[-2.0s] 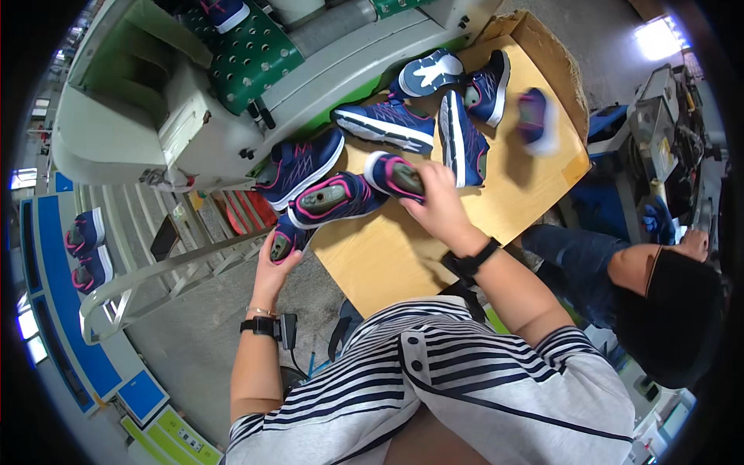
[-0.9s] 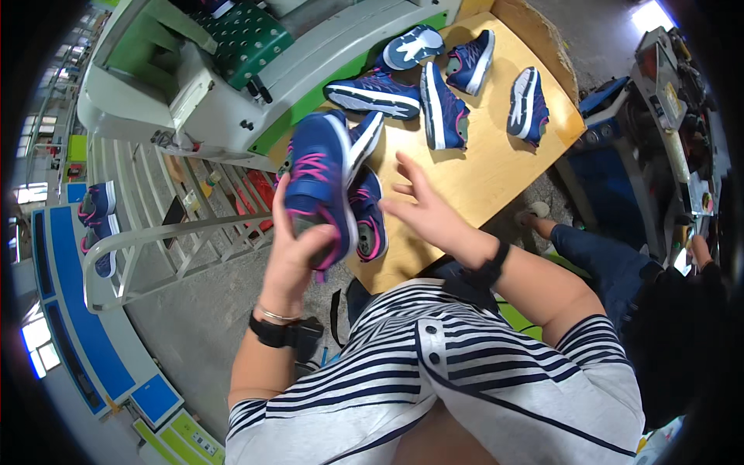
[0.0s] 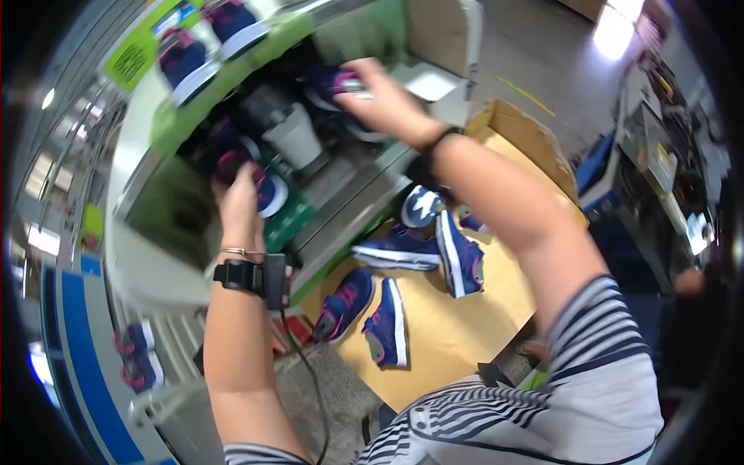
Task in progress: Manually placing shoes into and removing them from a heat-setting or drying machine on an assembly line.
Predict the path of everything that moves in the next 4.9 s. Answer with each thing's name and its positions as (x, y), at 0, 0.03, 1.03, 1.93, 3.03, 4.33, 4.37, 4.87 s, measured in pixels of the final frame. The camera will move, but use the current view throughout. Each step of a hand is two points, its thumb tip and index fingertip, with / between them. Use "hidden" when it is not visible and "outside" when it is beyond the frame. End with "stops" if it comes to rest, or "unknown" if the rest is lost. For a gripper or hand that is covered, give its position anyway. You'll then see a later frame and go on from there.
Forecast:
navy and pink sneaker: (246, 172) (242, 162) (229, 155) (229, 155) hidden hidden hidden hidden
navy and pink sneaker: (343, 95) (326, 88) (296, 84) (296, 84) hidden hidden hidden hidden
navy and pink sneaker: (460, 255) (460, 255) (452, 285) (378, 303) (237, 165) stops
navy and pink sneaker: (472, 220) (472, 220) (472, 220) (472, 220) (451, 178) (405, 318) (383, 304) (251, 186)
navy and pink sneaker: (526, 201) (526, 201) (503, 270) (470, 266) (308, 89) (308, 89) (308, 89) hidden
navy and pink sneaker: hidden hidden hidden (523, 201) (521, 244) (503, 254) (492, 239) (346, 111)
left hand: (240, 173)/(224, 169) (237, 171)/(215, 167) (444, 295)/(440, 289) (367, 320)/(354, 281) (469, 194)/(422, 194) (390, 353)/(375, 294) (367, 348)/(343, 275) (328, 254)/(297, 226)
right hand: (359, 108)/(361, 81) (335, 105)/(335, 83) (515, 308)/(533, 278) (495, 278)/(507, 241) (522, 277)/(548, 242) (524, 276)/(531, 244) (517, 257)/(524, 222) (382, 178)/(386, 128)

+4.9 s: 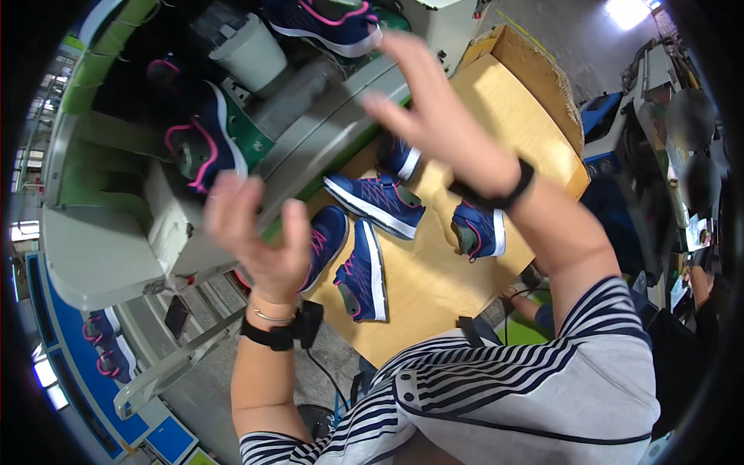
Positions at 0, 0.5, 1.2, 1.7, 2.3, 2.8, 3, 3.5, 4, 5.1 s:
navy and pink sneaker: (323, 242) (323, 242) (323, 242) (323, 242) (323, 242) (323, 242) (318, 242) (330, 297) stops
navy and pink sneaker: (363, 274) (363, 274) (363, 274) (363, 274) (356, 273) (368, 299) (376, 301) stops
navy and pink sneaker: (375, 203) (375, 203) (375, 203) (376, 221) (408, 275) stops
navy and pink sneaker: (400, 156) (446, 135) (454, 273) stops
navy and pink sneaker: (478, 228) (512, 195) (485, 241) (484, 238) (484, 235) (482, 231) (484, 232) (460, 244) stops
navy and pink sneaker: hidden hidden hidden hidden (514, 202) (514, 202) (514, 202) (514, 210) (482, 231) (159, 103)
left hand: (294, 204)/(246, 176) (429, 162)/(402, 117) (425, 234)/(412, 218) (379, 233)/(399, 210) (363, 301)/(353, 294) (387, 315)/(344, 295) (315, 263)/(273, 245) (344, 319)/(307, 292) (466, 297)/(406, 233) (348, 318)/(329, 280)
right hand: (369, 104)/(379, 39) (508, 228)/(530, 199) (477, 279)/(499, 244) (475, 270)/(502, 237) (479, 264)/(505, 230) (478, 264)/(501, 229) (473, 267)/(502, 233) (498, 269)/(509, 245) (476, 300)/(496, 219) (322, 55)/(310, 30)

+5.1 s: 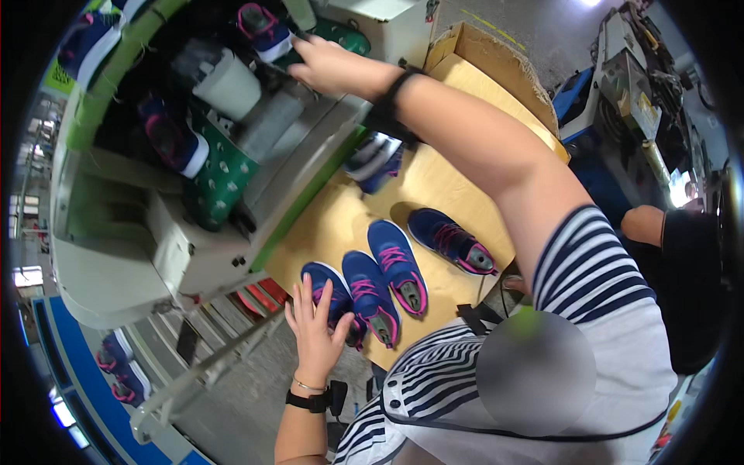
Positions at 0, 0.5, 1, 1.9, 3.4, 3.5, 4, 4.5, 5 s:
navy and pink sneaker: (451, 241) (451, 241) (451, 241) (288, 46) (253, 50) (253, 50) (253, 50) (253, 50) hidden
navy and pink sneaker: (375, 162) (356, 163) (326, 252) (203, 163) (176, 155) (176, 155) (176, 155) (176, 155) hidden
navy and pink sneaker: hidden hidden hidden hidden (423, 175) (423, 175) (452, 189) (437, 252) (437, 252)
left hand: (351, 319)/(330, 285) (365, 326)/(345, 299) (387, 278)/(308, 254) (204, 163)/(177, 163) (367, 289)/(361, 280) (366, 290)/(360, 281) (365, 291)/(358, 282) (372, 289)/(368, 276) (371, 267)/(363, 254)
right hand: (301, 84)/(288, 63) (378, 181)/(395, 164) (369, 278)/(360, 235) (307, 69)/(312, 17) (411, 260)/(427, 222) (409, 229)/(420, 190) (423, 199)/(467, 173) (456, 276)/(479, 249) (438, 395)/(437, 397)

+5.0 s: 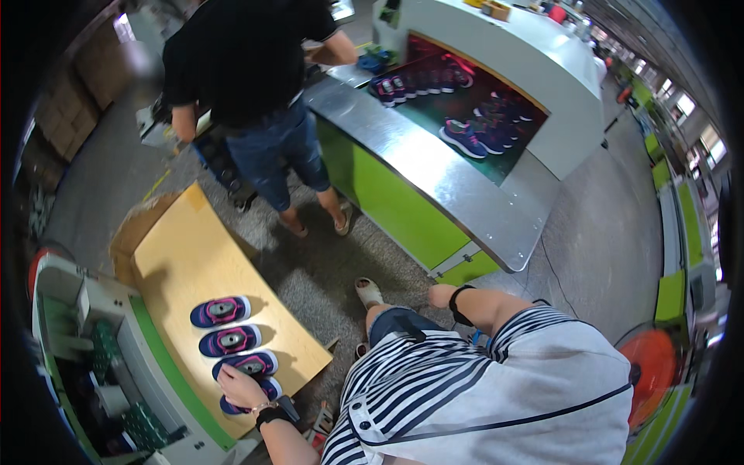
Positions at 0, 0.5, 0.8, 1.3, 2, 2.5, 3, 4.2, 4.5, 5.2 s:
navy and pink sneaker: (463, 139) (463, 139) (463, 139) (463, 139) (463, 139) (464, 128) (388, 198) (317, 318) (302, 322) (299, 321)
left hand: (224, 366)/(224, 368) (220, 362)/(220, 365) (218, 363)/(218, 366) (217, 375)/(213, 375) (362, 306)/(351, 299) (353, 283)/(341, 270) (381, 217)/(331, 203) (321, 317)/(326, 311) stops
right hand: (431, 304)/(436, 304) (428, 297)/(429, 294) (441, 303)/(445, 301) (439, 290)/(441, 291) (476, 183)/(479, 190) (469, 139)/(479, 148) (383, 208)/(364, 194) (361, 301)/(345, 293) (364, 300)/(347, 291) (361, 297)/(352, 290)

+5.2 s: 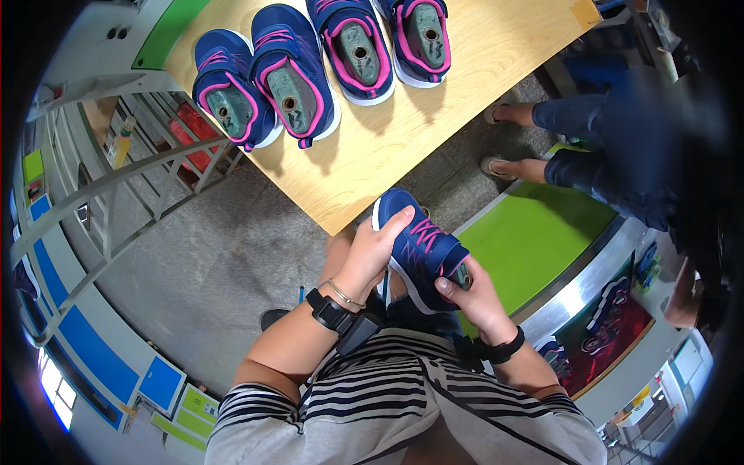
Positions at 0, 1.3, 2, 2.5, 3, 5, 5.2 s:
navy and pink sneaker: (421, 250) (438, 260) (292, 212) (299, 179) (333, 168) (325, 207) (318, 215)
left hand: (408, 210)/(411, 210) (416, 233)/(402, 194) (237, 193)/(262, 167) (302, 203)/(277, 148) (336, 196)/(305, 138) (284, 161)/(301, 144) (253, 163)/(285, 139)
right hand: (434, 283)/(442, 252) (460, 275)/(455, 220) (355, 224)/(348, 142) (345, 191)/(352, 106) (369, 183)/(387, 143) (354, 166)/(369, 153) (369, 162)/(377, 163)

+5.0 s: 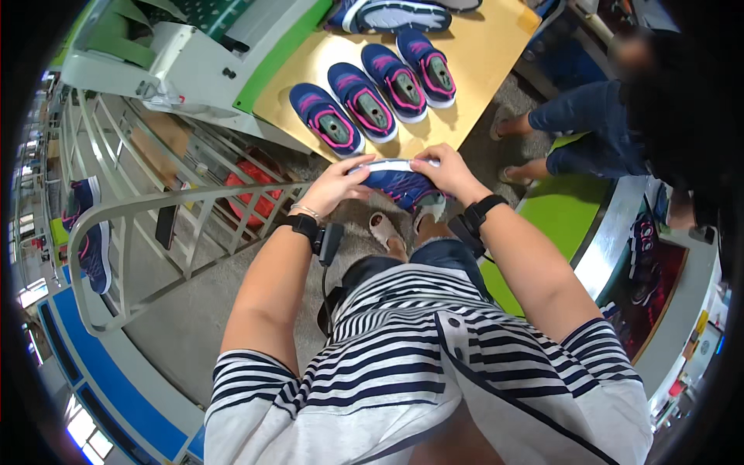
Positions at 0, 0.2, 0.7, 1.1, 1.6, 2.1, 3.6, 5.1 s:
navy and pink sneaker: (393, 83) (393, 83) (393, 83) (393, 83) (393, 83) (390, 74) (384, 30) outside
navy and pink sneaker: (425, 67) (425, 67) (416, 54) (434, 57) outside outside hidden hidden
navy and pink sneaker: (402, 186) (401, 188) (303, 86) (278, 28) outside outside outside hidden
navy and pink sneaker: (398, 16) (398, 16) (398, 16) (398, 16) (398, 16) (398, 16) (398, 16) (426, 63)
left hand: (365, 168)/(370, 161) (350, 164)/(364, 152) (322, 142)/(289, 107) (281, 82)/(261, 57) outside/(152, 14) (349, 93)/(327, 61) (374, 30)/(348, 6) (342, 101)/(314, 93)
right hand: (410, 167)/(417, 160) (420, 162)/(423, 167) (406, 83)/(414, 54) (458, 62)/(450, 44) outside (418, 99)/(403, 96) (400, 116)/(398, 77) (451, 82)/(435, 54)

